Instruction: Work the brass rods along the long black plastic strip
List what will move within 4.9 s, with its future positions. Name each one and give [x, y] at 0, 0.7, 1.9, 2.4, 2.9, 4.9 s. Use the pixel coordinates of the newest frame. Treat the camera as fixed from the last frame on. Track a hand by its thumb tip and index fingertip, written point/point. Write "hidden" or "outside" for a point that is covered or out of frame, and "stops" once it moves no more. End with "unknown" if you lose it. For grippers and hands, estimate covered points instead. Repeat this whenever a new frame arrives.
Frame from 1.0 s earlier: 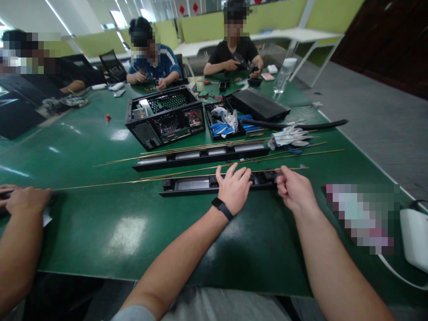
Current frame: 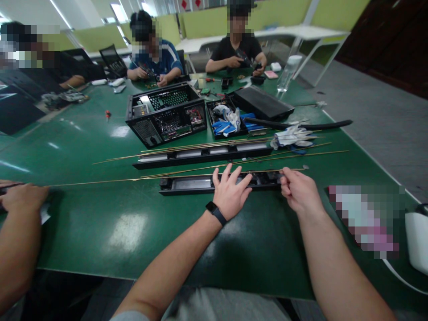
left hand: [247, 187]/[251, 177] [250, 183]/[253, 179] [252, 180]/[258, 169] [272, 178]/[269, 175] [248, 184]/[246, 170] [243, 199]/[236, 175]

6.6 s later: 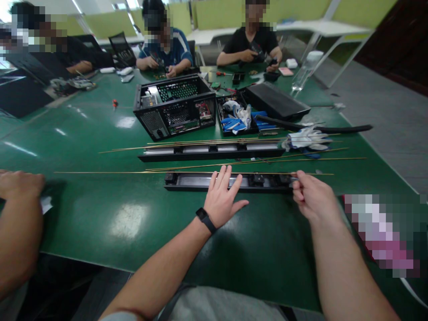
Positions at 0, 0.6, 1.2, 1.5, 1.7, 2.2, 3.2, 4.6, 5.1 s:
long thin brass rod: [195, 172] [196, 172] [199, 172] [199, 172] [200, 172] [200, 172] [203, 172] stops
left hand: [243, 200]/[242, 176] [242, 199]/[241, 176] [240, 198]/[240, 177] [238, 196]/[236, 177] [238, 195]/[234, 177] [227, 188]/[223, 169] [182, 177]/[185, 164] [229, 197]/[228, 178] [231, 198]/[226, 178]

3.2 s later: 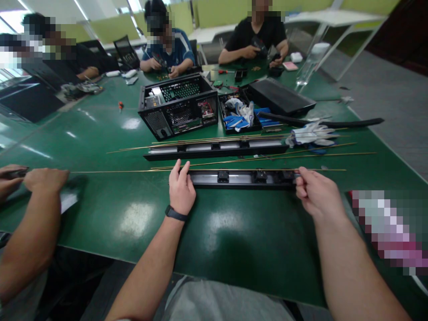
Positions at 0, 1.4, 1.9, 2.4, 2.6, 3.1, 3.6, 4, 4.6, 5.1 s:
left hand: [186, 175]/[188, 162] [232, 194]/[231, 176] [234, 195]/[229, 176] [231, 194]/[224, 176] [236, 197]/[232, 179] [273, 204]/[269, 180] [273, 203]/[266, 177] [268, 203]/[261, 176] [249, 192]/[244, 173] [234, 187]/[226, 167]

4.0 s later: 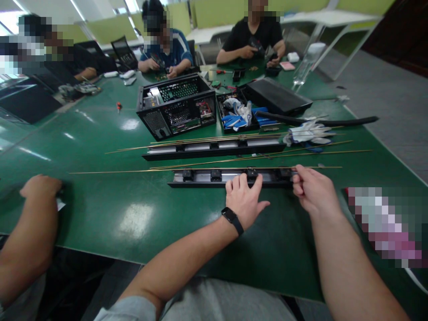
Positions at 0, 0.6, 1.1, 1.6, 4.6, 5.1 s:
left hand: [266, 201]/[259, 175] [247, 191]/[242, 172] [233, 186]/[224, 166] [233, 189]/[223, 166] stops
right hand: [289, 161]/[296, 170] [290, 159]/[297, 170] [291, 161]/[298, 171] [299, 161]/[305, 170] [273, 171]/[287, 177] unknown

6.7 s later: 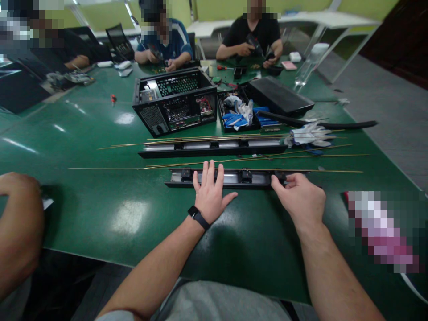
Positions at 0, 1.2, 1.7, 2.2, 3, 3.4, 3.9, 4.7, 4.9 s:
long thin brass rod: [215, 169] [216, 169] [227, 169] [233, 169] [241, 169] [246, 170] [253, 169] [260, 169] [262, 168]
right hand: [273, 175]/[283, 181] [295, 160]/[297, 171] [305, 163]/[311, 172] [309, 166]/[313, 171] [304, 161]/[307, 170] [309, 164]/[314, 171] [311, 165]/[316, 171] [309, 163]/[311, 170] [301, 163]/[303, 168]

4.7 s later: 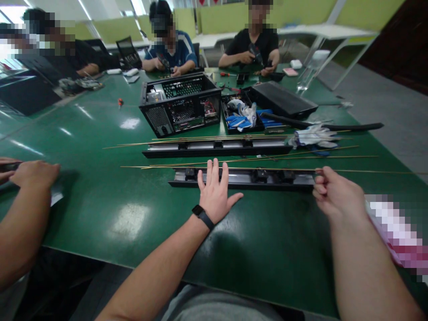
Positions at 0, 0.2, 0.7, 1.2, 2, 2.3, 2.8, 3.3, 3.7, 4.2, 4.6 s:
long thin brass rod: [265, 169] [267, 168] [270, 168] [270, 169] [276, 169] [277, 168] [282, 168] [285, 168] [287, 168] [292, 169] [297, 169]
right hand: [316, 164]/[318, 171] [308, 163]/[310, 168] [309, 168]/[310, 168] [320, 169]/[322, 170] [325, 169]/[326, 170] [314, 169]/[316, 169] [320, 165]/[322, 169] [329, 170]/[331, 170] [322, 170]/[323, 169] [328, 170]/[330, 170] [334, 172]/[339, 172]

